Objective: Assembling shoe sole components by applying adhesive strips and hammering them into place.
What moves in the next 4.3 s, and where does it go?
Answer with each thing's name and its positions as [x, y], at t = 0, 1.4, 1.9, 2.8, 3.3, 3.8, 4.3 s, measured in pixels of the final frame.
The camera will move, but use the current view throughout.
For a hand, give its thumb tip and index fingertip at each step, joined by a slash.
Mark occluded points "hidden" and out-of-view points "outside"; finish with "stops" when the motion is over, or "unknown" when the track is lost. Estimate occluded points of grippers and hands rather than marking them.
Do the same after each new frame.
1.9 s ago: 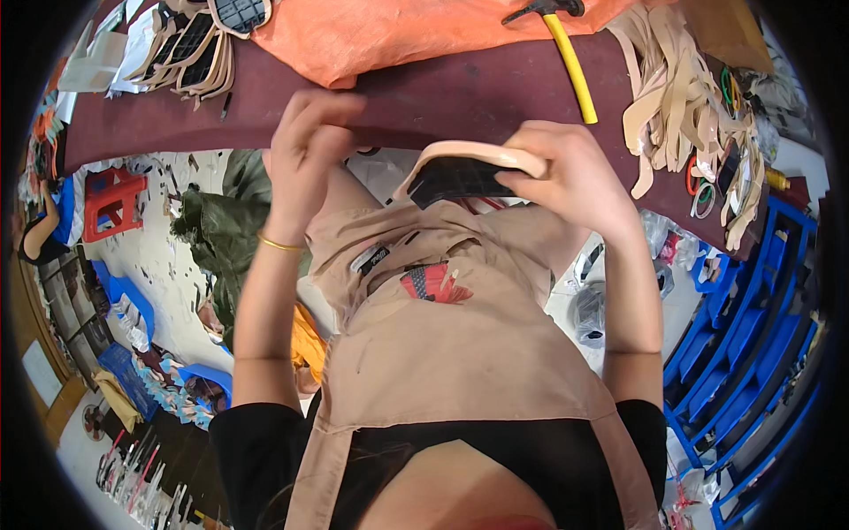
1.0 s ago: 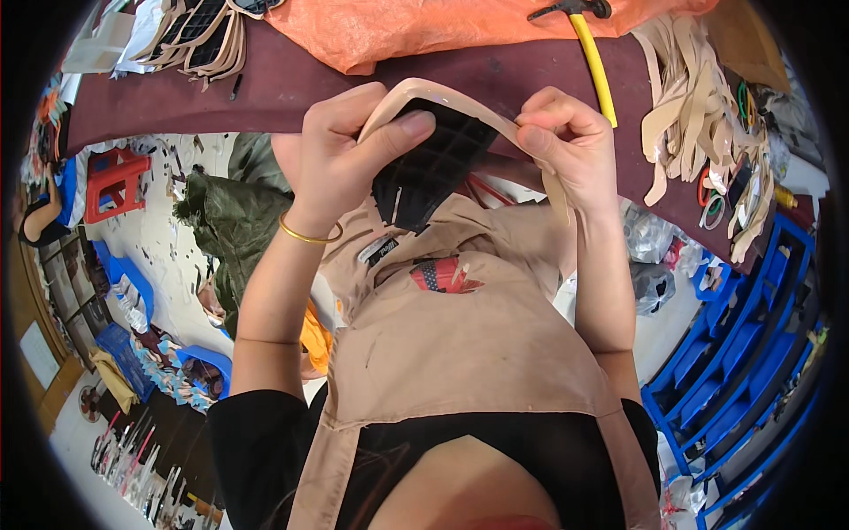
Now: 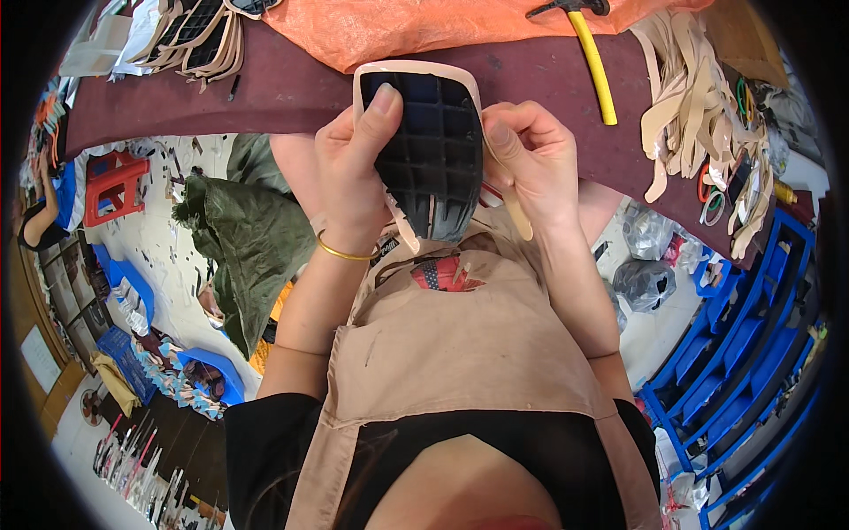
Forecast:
black plastic sole piece: [427, 152] [409, 123] [413, 119] [446, 138] [429, 114] [482, 132] [493, 164]
beige edging strip: [418, 66] [384, 60] [378, 32] [443, 68] [410, 28] [475, 51] [498, 98]
left hand: [385, 91]/[414, 99] [320, 80]/[438, 63] [326, 69]/[440, 60] [390, 166]/[499, 77] [378, 76]/[481, 47] [424, 74]/[460, 67] [486, 110]/[483, 118]
right hand: [494, 124]/[485, 124] [498, 161]/[489, 150] [496, 185]/[473, 203] [469, 176]/[465, 213] [501, 222]/[478, 234] [541, 114]/[496, 134] [523, 103]/[513, 117]

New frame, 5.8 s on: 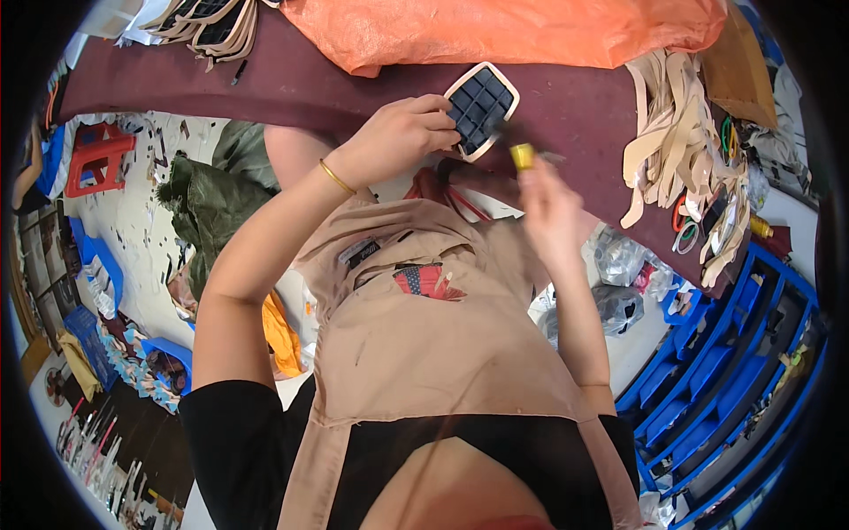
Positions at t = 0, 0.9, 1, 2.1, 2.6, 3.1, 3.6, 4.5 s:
black plastic sole piece: [478, 109] [438, 132] [440, 131] [492, 152] outside outside stops
beige edging strip: [501, 76] [483, 120] [485, 119] [493, 116] outside outside stops
yellow-handled hammer: [524, 159] [553, 175] [564, 179] [576, 125] stops
beige edging strip: hidden hidden hidden hidden hidden [647, 154] [651, 102] [691, 282]
beige edging strip: hidden hidden hidden hidden hidden hidden [671, 99] [603, 43]
left hand: [429, 143]/[453, 136] [396, 143]/[409, 146] [395, 144]/[408, 145] [482, 131]/[481, 144] outside [645, 120]/[627, 143] [649, 124]/[651, 116] [657, 159]/[642, 149]
right hand: [537, 169]/[536, 153] [554, 184]/[560, 154] [565, 184]/[573, 154] [505, 100]/[488, 125] [665, 144]/[678, 144] [663, 142]/[658, 134] [651, 131]/[657, 122] [714, 262]/[710, 233]

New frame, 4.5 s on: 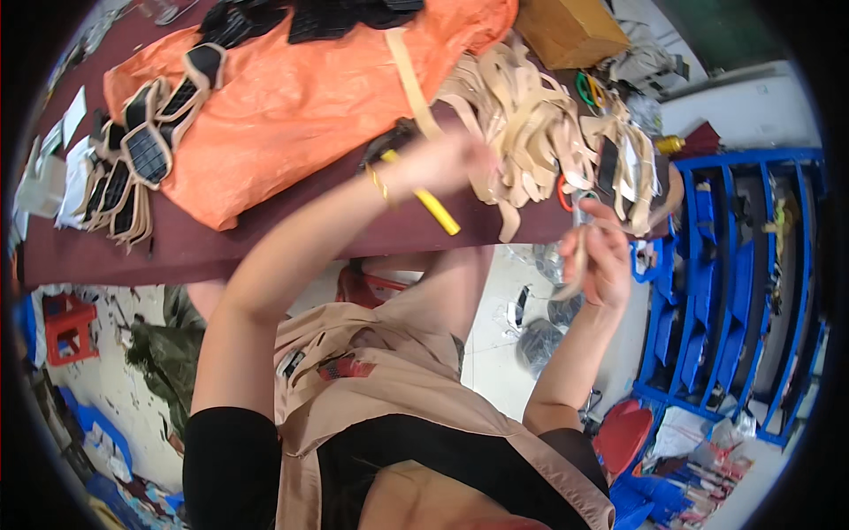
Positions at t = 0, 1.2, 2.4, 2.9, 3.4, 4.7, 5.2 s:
beige edging strip: [581, 258] [338, 245] [455, 213] [403, 246] [374, 273] [321, 276] [325, 274]
black plastic sole piece: hidden hidden [202, 10] [293, 204] [318, 309] [317, 330] [302, 310]
left hand: [495, 167]/[484, 165] [319, 187]/[294, 167] [208, 4]/[199, 11] [272, 196]/[263, 194] [311, 265]/[315, 252] [327, 293]/[323, 264] [286, 248]/[287, 252]
right hand: [594, 226]/[579, 200] [405, 195]/[415, 167] [481, 153]/[472, 159] [461, 198]/[451, 191] [365, 244]/[354, 242] [332, 282]/[326, 273] [334, 268]/[337, 275]

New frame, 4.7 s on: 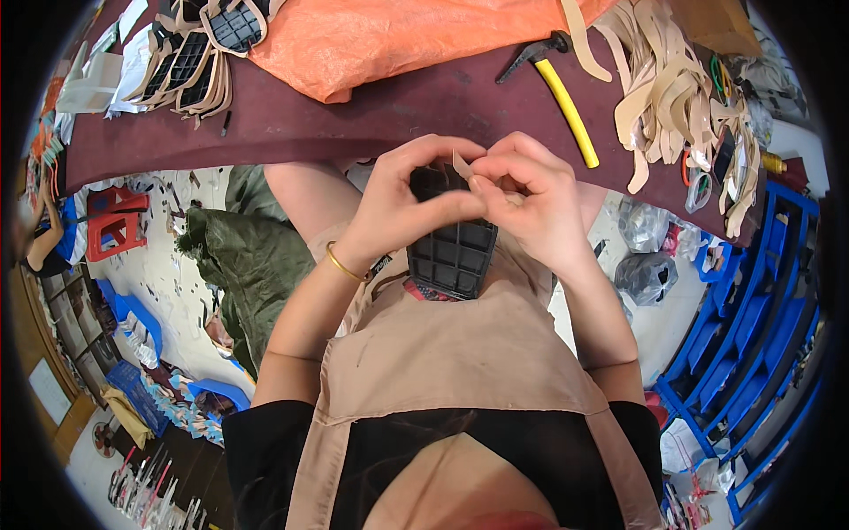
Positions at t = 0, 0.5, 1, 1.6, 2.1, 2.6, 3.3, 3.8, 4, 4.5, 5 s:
beige edging strip: [467, 172] [472, 172] [466, 153] [465, 138] [456, 84] [471, 92] [483, 101] [494, 97] [477, 102] [415, 91] [399, 75]
black plastic sole piece: [451, 236] [434, 208] [438, 199] [447, 185] [421, 110] [441, 112] [449, 115] [422, 136] [415, 156] [404, 156] [409, 143]
left hand: [476, 194]/[476, 159] [431, 131]/[427, 136] [440, 119]/[422, 119] [426, 113]/[431, 119] [356, 103]/[343, 98] [401, 107]/[439, 79] [407, 107]/[457, 85] [465, 120]/[444, 102] [441, 138]/[425, 122] [416, 118]/[416, 107] [401, 97]/[408, 95]
right hand: [480, 182]/[474, 170] [484, 166]/[481, 175] [472, 178]/[478, 182] [464, 143]/[457, 166] [456, 97]/[469, 87] [497, 100]/[510, 81] [500, 110]/[505, 107] [548, 108]/[547, 99] [576, 114]/[577, 113] [503, 127]/[507, 129] [473, 128]/[476, 133]

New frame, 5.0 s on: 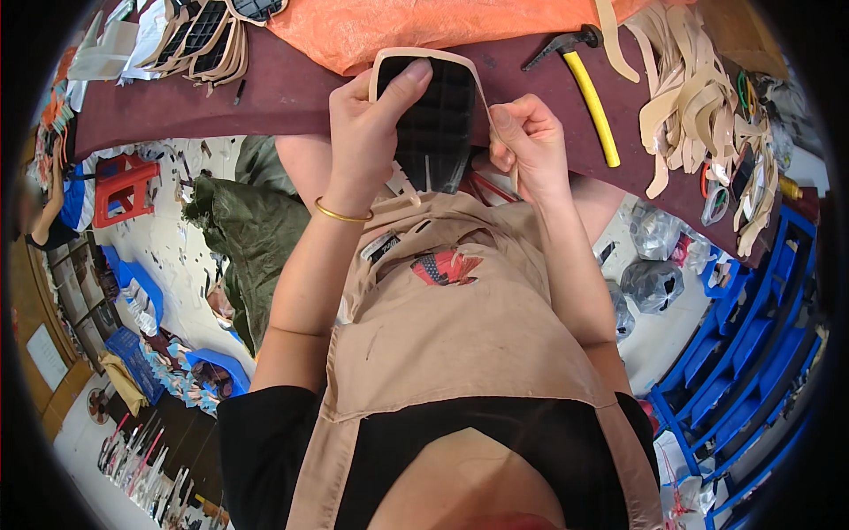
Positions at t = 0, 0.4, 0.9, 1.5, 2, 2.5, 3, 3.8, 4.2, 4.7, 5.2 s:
beige edging strip: [424, 52] [428, 43] [433, 36] [396, 29] [393, 11] [444, 8] [442, 2] [501, 17] [482, 63] [493, 82] [502, 87]
black plastic sole piece: [430, 122] [436, 115] [438, 111] [417, 97] [422, 89] [429, 98] [436, 88] [485, 93] [482, 131] [486, 149] [487, 149]
left hand: [425, 73]/[433, 73] [421, 62]/[434, 64] [386, 75]/[467, 65] [359, 63]/[441, 51] [410, 92]/[439, 56] [404, 109]/[473, 57] [445, 120]/[463, 26] [439, 60]/[484, 47] [447, 82]/[458, 64] [476, 94]/[479, 87] [477, 92]/[481, 90]
right hand: [497, 113]/[500, 119] [492, 107]/[492, 121] [496, 145]/[480, 134] [491, 148]/[479, 157] [490, 157]/[472, 169] [494, 147]/[454, 167] [480, 171]/[462, 193] [517, 115]/[491, 121] [512, 114]/[498, 133] [512, 97]/[513, 104] [507, 105]/[499, 113]

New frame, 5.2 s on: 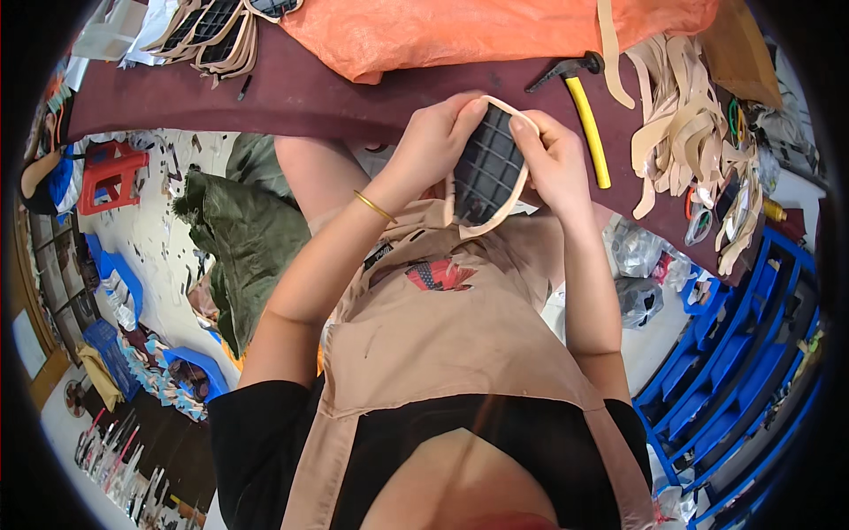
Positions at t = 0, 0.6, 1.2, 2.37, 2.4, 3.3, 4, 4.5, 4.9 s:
yellow-handled hammer: [585, 113] [591, 101] [577, 138] [501, 156] [507, 153] [556, 121] [530, 106] [590, 106] [590, 106]
beige edging strip: [507, 107] [490, 100] [492, 99] [398, 72] [395, 67] [479, 171] [474, 140] [448, 51] [474, 44]
black plastic sole piece: [487, 166] [479, 138] [481, 138] [418, 106] [417, 102] [479, 137] [475, 120] [468, 107] [478, 92]
left hand: [483, 110]/[485, 107] [465, 153]/[472, 161] [464, 147]/[470, 151] [417, 122]/[418, 133] [417, 122]/[418, 135] [443, 137]/[459, 123] [449, 127]/[459, 117] [436, 87]/[452, 88] [445, 104]/[465, 128]
right hand: [511, 125]/[501, 132] [587, 93]/[594, 87] [576, 136]/[581, 115] [503, 153]/[505, 131] [506, 150]/[507, 128] [557, 121]/[559, 94] [528, 107]/[527, 83] [517, 93]/[494, 116] [527, 94]/[506, 109]

